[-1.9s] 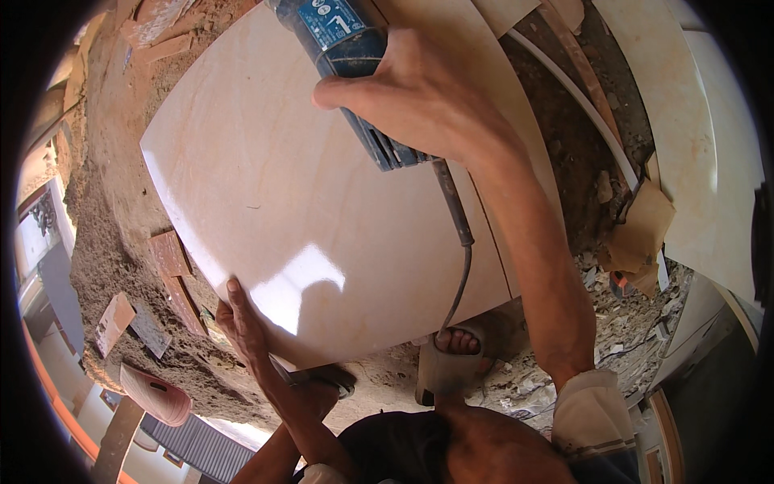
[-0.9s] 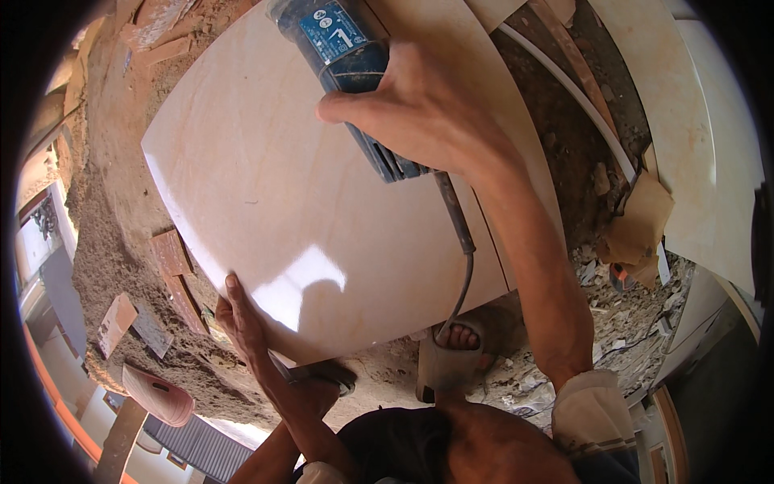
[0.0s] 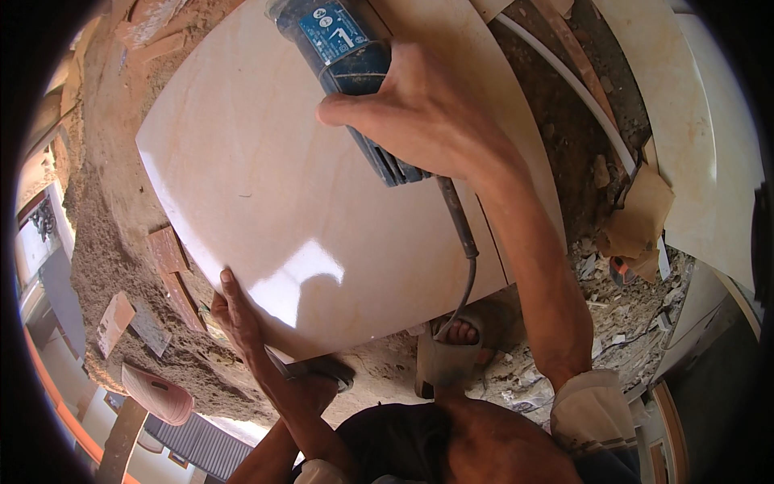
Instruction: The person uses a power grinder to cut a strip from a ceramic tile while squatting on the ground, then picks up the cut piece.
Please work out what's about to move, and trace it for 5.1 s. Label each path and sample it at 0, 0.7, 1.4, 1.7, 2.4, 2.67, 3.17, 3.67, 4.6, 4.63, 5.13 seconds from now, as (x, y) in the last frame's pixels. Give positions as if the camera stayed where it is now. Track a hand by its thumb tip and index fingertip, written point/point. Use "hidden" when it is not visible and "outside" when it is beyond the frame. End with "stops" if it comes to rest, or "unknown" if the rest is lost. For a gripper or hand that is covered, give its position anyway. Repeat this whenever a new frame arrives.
blue angle grinder: (347, 60) (352, 77) (361, 86) (364, 91) (371, 101) (371, 104) (378, 112) (383, 122) (387, 131) (387, 131) (391, 141)
left hand: (223, 269)/(240, 301) (221, 273)/(243, 287) (220, 271)/(242, 285) (220, 269)/(238, 301) (220, 270)/(243, 289) (220, 270)/(240, 281) (219, 267)/(238, 300) (220, 268)/(240, 280) (221, 266)/(239, 277) (221, 266)/(240, 278) (220, 267)/(243, 285)
right hand: (344, 112)/(384, 126) (356, 129)/(399, 142) (345, 147)/(393, 150) (351, 150)/(393, 152) (371, 160)/(419, 170) (361, 166)/(399, 168) (368, 175)/(405, 176) (371, 183)/(409, 183) (376, 198)/(408, 188) (377, 198)/(409, 187) (385, 204)/(415, 191)

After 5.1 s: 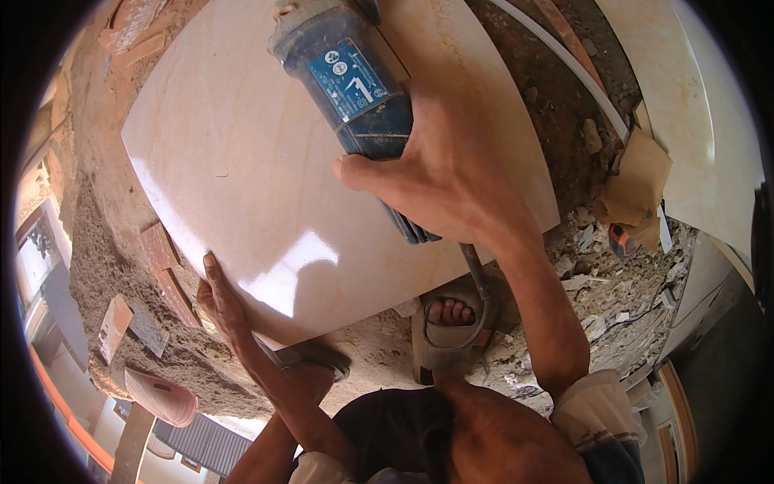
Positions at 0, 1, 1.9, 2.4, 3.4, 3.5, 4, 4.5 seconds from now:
blue angle grinder: (360, 105) (370, 119) (377, 127) (383, 136) (392, 150) (393, 150) (400, 161) (403, 161)
left hand: (206, 255)/(232, 274) (208, 254)/(222, 260) (206, 252)/(229, 263) (205, 251)/(227, 279) (206, 250)/(220, 255) (206, 249)/(219, 254) (207, 248)/(224, 253) (207, 245)/(231, 270)
right hand: (357, 169)/(390, 156) (367, 188)/(399, 165) (376, 198)/(408, 175) (379, 213)/(412, 186) (390, 230)/(420, 193) (391, 231)/(420, 194) (396, 240)/(425, 204) (409, 246)/(433, 195)

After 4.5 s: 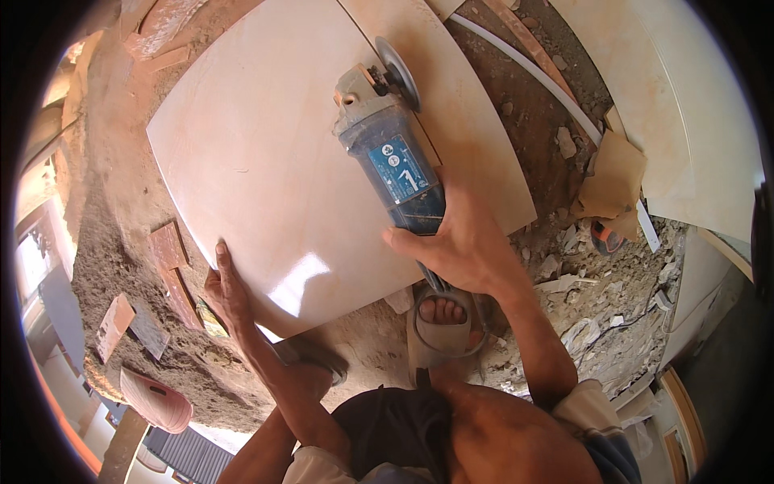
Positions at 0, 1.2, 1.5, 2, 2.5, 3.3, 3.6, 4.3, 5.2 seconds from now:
blue angle grinder: (394, 163) (399, 192) (405, 184) (408, 192) (408, 196) (417, 210) (422, 220) (423, 225) (430, 236)
left hand: (219, 241)/(238, 269) (214, 242)/(236, 272) (219, 240)/(234, 246) (216, 240)/(228, 245) stops
right hand: (399, 231)/(421, 193) (403, 257)/(427, 216) (406, 255)/(429, 214) (411, 267)/(433, 224) (419, 268)/(436, 221) (418, 278)/(439, 235) (422, 289)/(442, 244) (426, 292)/(445, 249) (433, 304)/(455, 252)

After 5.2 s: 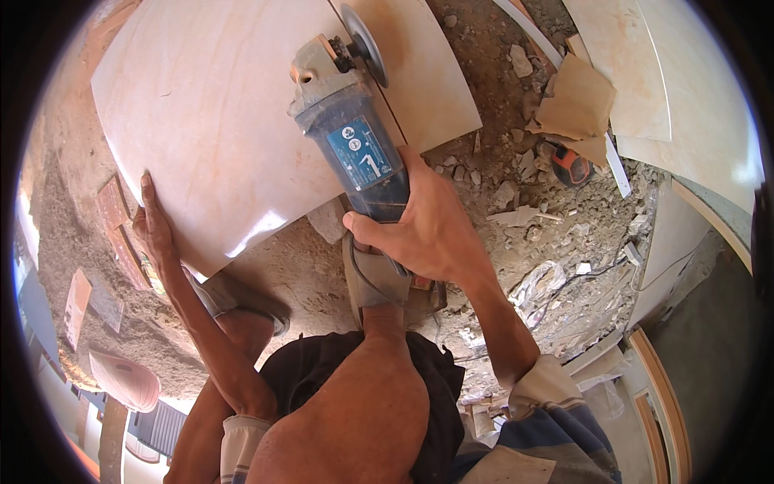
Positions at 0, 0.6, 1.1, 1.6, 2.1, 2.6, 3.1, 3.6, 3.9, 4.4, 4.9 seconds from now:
blue angle grinder: (354, 144) (360, 150) (367, 166) (368, 170) (370, 169) (384, 200) (379, 195) (384, 201) (378, 189) (396, 221) (390, 212)
right hand: (358, 221)/(388, 166) (361, 224)/(388, 170) (366, 239)/(390, 191) (368, 242)/(393, 196) (369, 242)/(393, 194) (382, 268)/(404, 217) (379, 262)/(402, 211) (385, 271)/(403, 223) (379, 256)/(400, 206) (395, 286)/(414, 236) (390, 281)/(409, 233)

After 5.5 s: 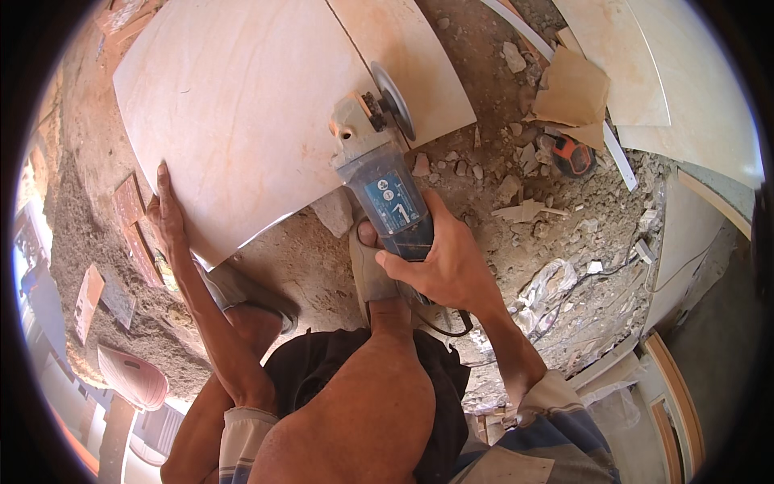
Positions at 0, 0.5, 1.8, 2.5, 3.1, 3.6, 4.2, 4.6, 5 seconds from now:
blue angle grinder: (383, 189) (390, 196) (408, 234) (393, 198) (392, 201) (397, 210) (419, 191) (380, 123) outside
left hand: (164, 166)/(172, 174) (165, 165)/(171, 173) (162, 163)/(179, 187) (162, 164)/(177, 192) (166, 163)/(173, 175) (165, 163)/(172, 175) (229, 170)/(265, 151) (379, 169)/(403, 151) (408, 154)/(421, 159)
right hand: (386, 255)/(407, 209) (391, 262)/(410, 217) (408, 292)/(424, 245) (392, 258)/(409, 217) (393, 265)/(410, 221) (396, 269)/(414, 228) (398, 277)/(421, 212) (382, 241)/(421, 171) (454, 177)/(493, 145)

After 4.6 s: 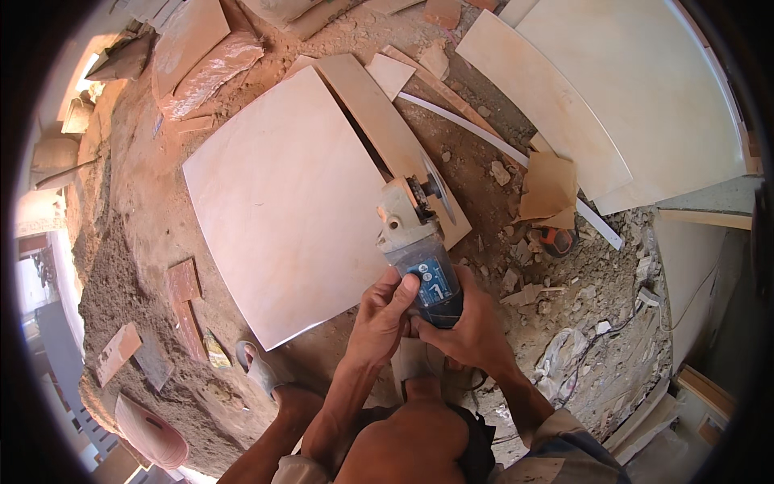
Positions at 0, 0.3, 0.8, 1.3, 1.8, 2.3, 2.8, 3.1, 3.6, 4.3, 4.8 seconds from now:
blue angle grinder: (421, 254) (467, 226) (497, 188) (508, 179) (488, 191) (491, 194) (490, 193) (483, 178) (490, 190) stops
narrow beige tile strip: (389, 133) (389, 133) (391, 135) (402, 146) (380, 110) (369, 91) (374, 81) (384, 70) (441, 37) (505, 64) (513, 74)
left hand: (412, 274)/(426, 262) (429, 263)/(438, 266) (452, 231)/(454, 231) (439, 232)/(453, 222) (383, 171)/(412, 167) (365, 126)/(391, 110) (365, 102)/(397, 96) (381, 86)/(419, 83) (453, 63)/(482, 77) (224, 168)/(231, 155) (206, 138)/(202, 140)
right hand: (416, 320)/(438, 274) (462, 276)/(486, 248) (495, 235)/(523, 211) (501, 222)/(528, 202) (484, 233)/(513, 211) (483, 239)/(513, 213) (487, 240)/(516, 211) (486, 228)/(509, 194) (514, 210)/(540, 188) (541, 91)/(540, 72) (541, 97)/(553, 80)

